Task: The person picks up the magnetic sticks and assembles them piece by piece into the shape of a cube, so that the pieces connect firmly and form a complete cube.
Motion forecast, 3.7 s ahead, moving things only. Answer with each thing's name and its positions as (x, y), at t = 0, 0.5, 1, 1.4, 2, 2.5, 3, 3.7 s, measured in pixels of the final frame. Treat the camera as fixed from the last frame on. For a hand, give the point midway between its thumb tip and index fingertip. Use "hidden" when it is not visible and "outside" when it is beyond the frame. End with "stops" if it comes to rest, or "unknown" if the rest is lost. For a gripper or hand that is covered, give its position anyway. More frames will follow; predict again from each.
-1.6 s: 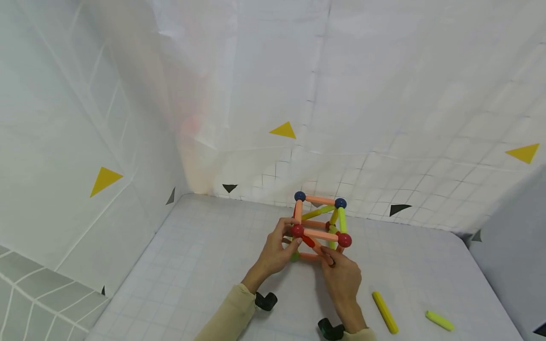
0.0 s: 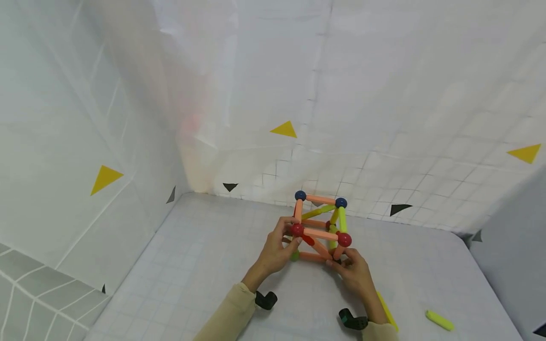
long yellow magnetic stick: (386, 310) (386, 310) (386, 310) (386, 310) (384, 310) (371, 289) (368, 244) (345, 213)
right hand: (336, 258) (338, 257) (340, 256) (341, 257) (383, 294) (381, 274) (387, 240) (365, 207)

